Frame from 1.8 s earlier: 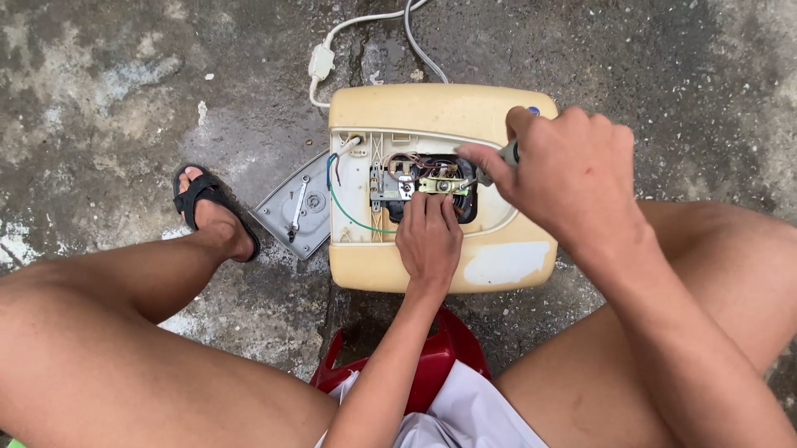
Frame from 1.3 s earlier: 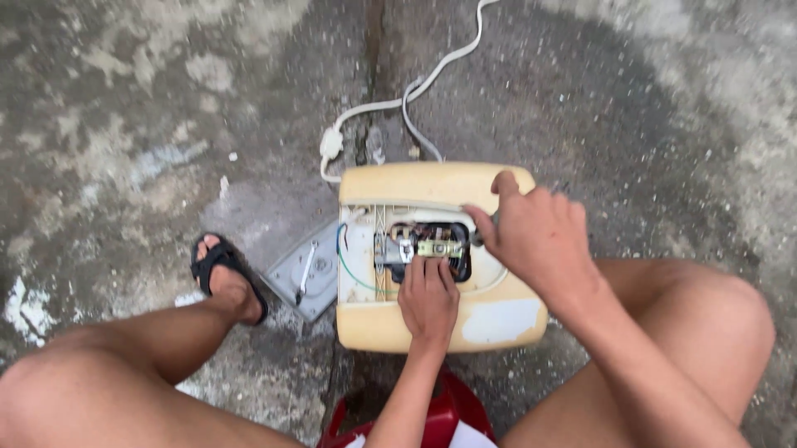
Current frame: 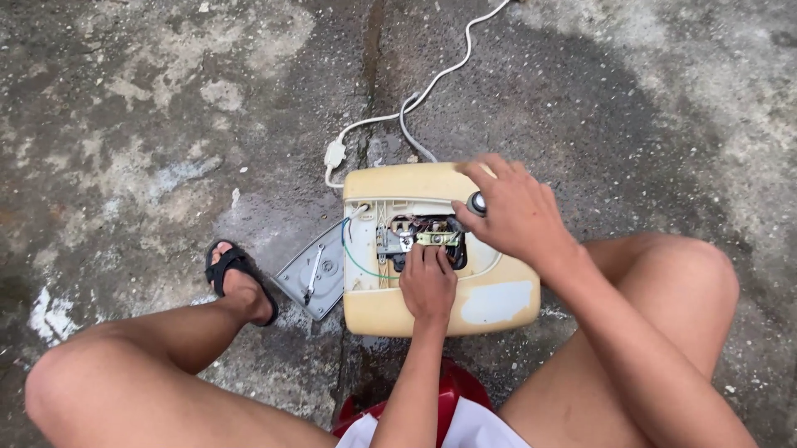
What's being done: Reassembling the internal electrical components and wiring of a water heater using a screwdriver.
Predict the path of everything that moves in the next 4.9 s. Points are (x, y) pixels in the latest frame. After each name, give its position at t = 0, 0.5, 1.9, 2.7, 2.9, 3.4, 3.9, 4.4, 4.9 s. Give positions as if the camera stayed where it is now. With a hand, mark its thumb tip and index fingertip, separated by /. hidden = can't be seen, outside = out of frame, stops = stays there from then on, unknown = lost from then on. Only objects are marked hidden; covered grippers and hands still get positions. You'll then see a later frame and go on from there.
screwdriver with gray and navy handle: (468, 215) (475, 207) (469, 229) (466, 225) (465, 224) (462, 220) (460, 230) (472, 223) (465, 231)
right hand: (454, 210)/(461, 183) (484, 205)/(457, 196) (499, 223)/(493, 222) (489, 221)/(480, 219) (486, 222)/(479, 217) (469, 216)/(468, 205) (486, 226)/(482, 226) (477, 220)/(497, 212) (487, 231)/(494, 234)

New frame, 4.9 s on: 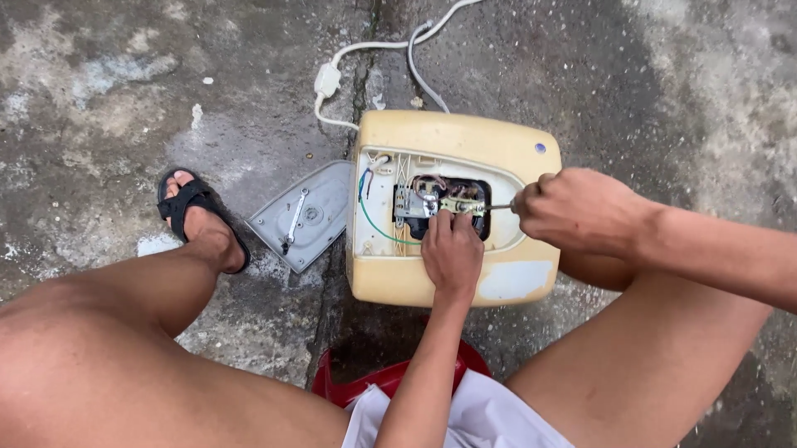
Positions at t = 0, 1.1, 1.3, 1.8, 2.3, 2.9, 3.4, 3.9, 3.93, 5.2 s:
left hand: (467, 213)/(462, 227) (466, 210)/(462, 219) (465, 210)/(462, 220) (466, 211)/(461, 225) (467, 211)/(462, 224) (465, 215)/(462, 217) (463, 215)/(463, 218) (463, 217)/(463, 223) (461, 221)/(464, 219) (400, 221)/(387, 222)
right hand: (544, 210)/(550, 215) (549, 182)/(534, 188) (521, 193)/(529, 185) (553, 203)/(533, 199) (525, 188)/(523, 177) (534, 194)/(540, 195) (525, 195)/(542, 208) (546, 210)/(536, 188) (556, 207)/(532, 185) (525, 229)/(515, 221)

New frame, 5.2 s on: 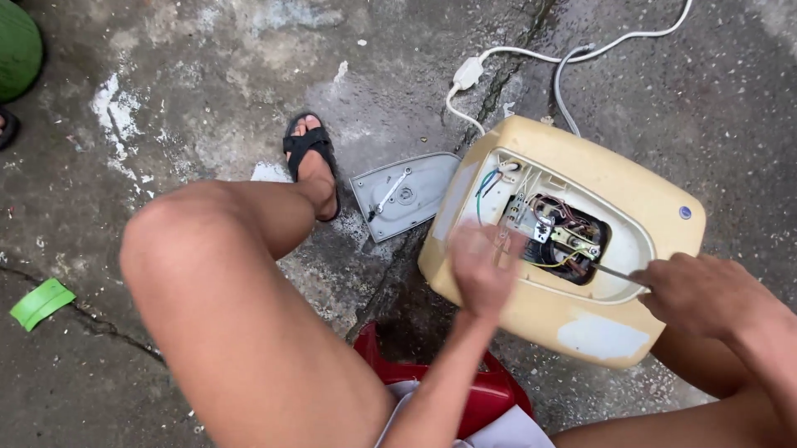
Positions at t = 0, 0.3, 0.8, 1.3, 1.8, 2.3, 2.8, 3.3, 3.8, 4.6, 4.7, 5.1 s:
screwdriver with gray and navy handle: (644, 280) (685, 277) (685, 256) (675, 260) (672, 268) (636, 278) (661, 260) (654, 260) (655, 257) (638, 257) (632, 259) (629, 255)
small dark screw: hidden hidden hidden hidden (540, 132) (590, 260) (607, 244) (604, 247) (608, 238) (591, 240) (586, 241) (582, 240)
left hand: (518, 235)/(502, 231) (359, 221)/(356, 218) (373, 217)/(367, 218) (379, 215)/(372, 218) (535, 151)/(534, 133) (595, 270)/(598, 252) (326, 151)/(324, 148) (373, 217)/(376, 222) (375, 236)/(375, 231) (381, 237)/(378, 231) (381, 225)/(379, 226) (342, 103)/(332, 103)
right hand: (645, 293)/(631, 280) (674, 276)/(658, 252) (673, 262)/(659, 240) (666, 262)/(657, 235) (666, 250)/(646, 249) (597, 260)/(594, 279) (624, 249)/(613, 255) (616, 247)/(607, 255) (618, 243)/(611, 256) (602, 245)/(593, 257) (599, 245)/(590, 256) (592, 239)/(586, 251)

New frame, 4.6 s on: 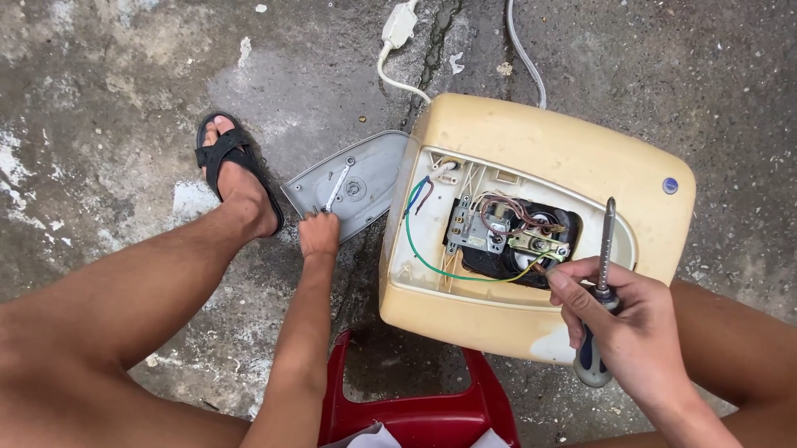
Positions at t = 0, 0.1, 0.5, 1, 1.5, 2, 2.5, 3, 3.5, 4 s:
screwdriver with gray and navy handle: (601, 294) (595, 293) (591, 290) (616, 335) (645, 357) (651, 361) (699, 356) (688, 364) (697, 385) (685, 404)
small dark screw: (544, 271) (539, 271) (533, 274) (540, 297) (551, 331) (547, 338) (587, 321) (581, 328) (583, 347) (568, 362)
small metal washer: hidden hidden hidden hidden hidden hidden (558, 345) (598, 370) (570, 356) (558, 356)
left hand: (335, 241)/(329, 236) (331, 230)/(329, 231) (219, 121)/(214, 118) (403, 239)/(389, 213) (549, 324)/(559, 275) (535, 322)/(543, 281) (573, 363)/(551, 312) (601, 392)/(575, 351) (582, 385)/(560, 349) (571, 382)/(542, 348)
right hand: (558, 279)/(549, 292) (554, 277)/(546, 288) (545, 272)/(540, 286) (564, 328)/(555, 320) (584, 352)/(573, 323) (579, 359)/(570, 324) (619, 346)/(607, 309) (611, 344)/(602, 319) (614, 364)/(596, 335) (598, 391)/(579, 367)

